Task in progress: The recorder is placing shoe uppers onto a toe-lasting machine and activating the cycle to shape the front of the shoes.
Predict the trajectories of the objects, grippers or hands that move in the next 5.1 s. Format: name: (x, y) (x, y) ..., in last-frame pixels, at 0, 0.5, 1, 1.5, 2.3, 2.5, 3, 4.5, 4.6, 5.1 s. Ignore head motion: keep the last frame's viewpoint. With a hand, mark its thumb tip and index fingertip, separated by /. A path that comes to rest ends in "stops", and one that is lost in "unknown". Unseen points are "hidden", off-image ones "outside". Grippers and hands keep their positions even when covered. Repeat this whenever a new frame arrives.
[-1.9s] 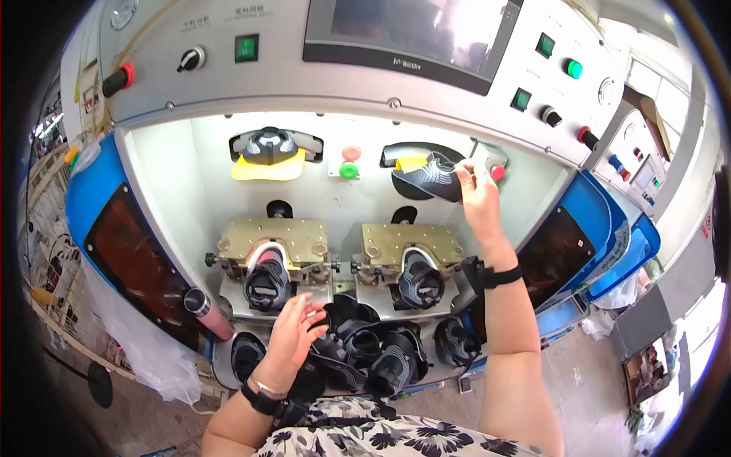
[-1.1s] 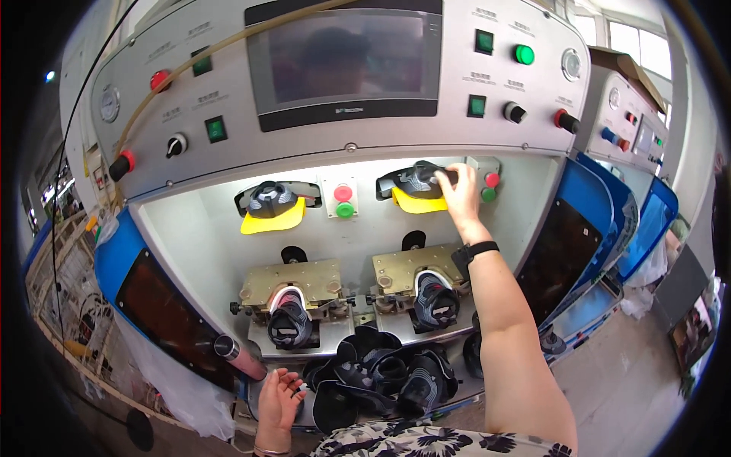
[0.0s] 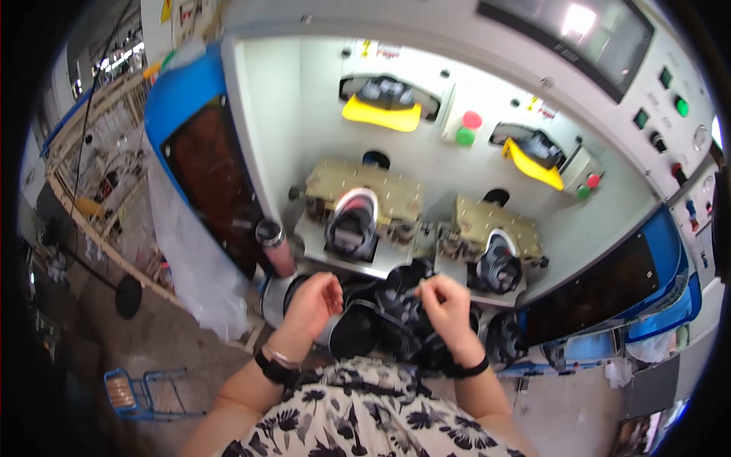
black shoe upper with grey stripes: (352, 226) (352, 226) (352, 226) (352, 226) (352, 226) (352, 226) (352, 226) (317, 256) (307, 266) (339, 277)
left hand: (326, 276)/(332, 282) (278, 275)/(282, 280) (291, 271)/(297, 276) (248, 257)/(258, 267) (224, 239)/(253, 237) (224, 241)/(254, 234) (224, 241)/(256, 238) (253, 263)/(293, 257) (258, 246)/(290, 241) (289, 247)/(301, 241)
right hand: (423, 285)/(423, 293) (345, 267)/(353, 242) (348, 264)/(359, 255) (347, 261)/(358, 254) (344, 258)/(357, 252) (343, 259)/(357, 254) (342, 259)/(356, 254) (320, 318)/(340, 304) (321, 325)/(333, 309) (352, 328)/(358, 319)

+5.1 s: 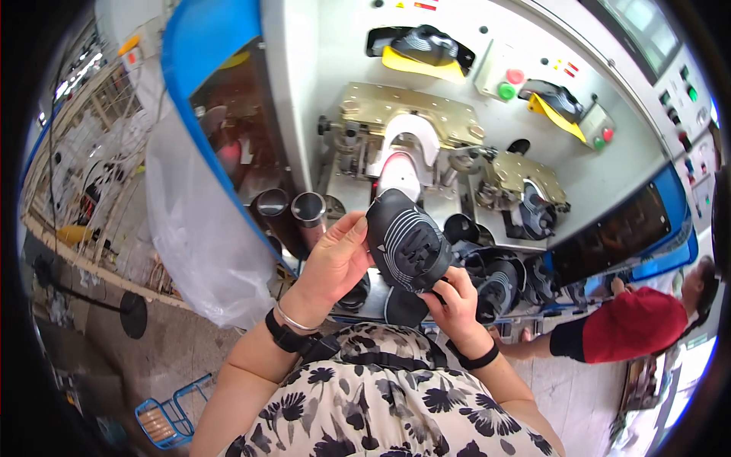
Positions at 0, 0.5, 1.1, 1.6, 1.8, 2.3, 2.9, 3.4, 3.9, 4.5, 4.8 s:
black shoe upper with grey stripes: (407, 242) (575, 264) (545, 274) stops
black shoe upper with grey stripes: (425, 45) (425, 45) (425, 45) (425, 45) (464, 51) (398, 202) (398, 179) (399, 178) (399, 186) (393, 192) (394, 189)
left hand: (357, 219)/(372, 210) (373, 221)/(390, 224) (360, 219)/(378, 227) (337, 241)/(353, 250) (346, 245)/(361, 253) (381, 218)/(398, 219) (383, 198)/(398, 201) (381, 200)/(396, 205) (375, 208)/(389, 214) (371, 203)/(384, 213) (372, 202)/(385, 211)
right hand: (421, 294)/(430, 283) (566, 285)/(573, 284) (560, 249)/(571, 247) (450, 45)/(449, 35) (441, 50)/(445, 42) (398, 231)/(416, 228) (393, 202)/(412, 202) (391, 203)/(411, 205) (389, 218)/(405, 212) (475, 325)/(483, 319) (486, 318)/(496, 311)

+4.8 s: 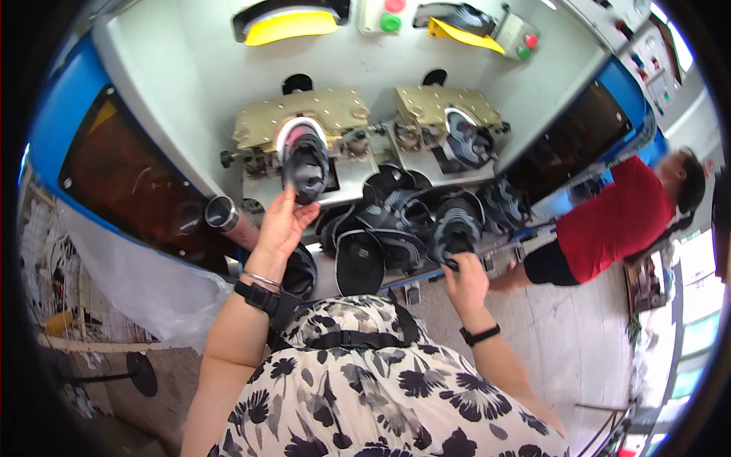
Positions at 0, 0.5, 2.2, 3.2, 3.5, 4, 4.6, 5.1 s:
black shoe upper with grey stripes: (457, 231) (293, 33) (290, 11) stops
left hand: (288, 184)/(305, 189) (295, 185)/(310, 191) (225, 220)/(264, 238) (182, 222)/(204, 192) (183, 230)/(195, 209) (159, 240)/(194, 206) (161, 242)/(204, 219) (162, 242)/(211, 225)
right hand: (447, 268)/(455, 258) (312, 58)/(322, 37) (327, 191)/(337, 173) (323, 189)/(329, 170) (327, 197)/(333, 173) (322, 213)/(321, 181) (322, 220)/(318, 184) unknown

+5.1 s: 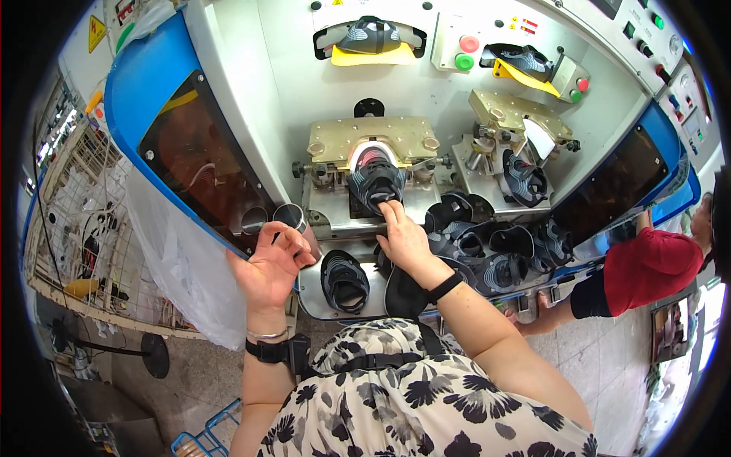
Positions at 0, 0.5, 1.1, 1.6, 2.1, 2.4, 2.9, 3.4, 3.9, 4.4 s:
left hand: (228, 235)/(284, 228) (224, 251)/(224, 258) (252, 216)/(221, 214) (247, 216)/(229, 208) (244, 213)/(227, 203) (245, 212)/(228, 202) (242, 210)/(224, 201) (242, 210)/(223, 201) (241, 216)/(224, 215) (228, 227)/(208, 220)

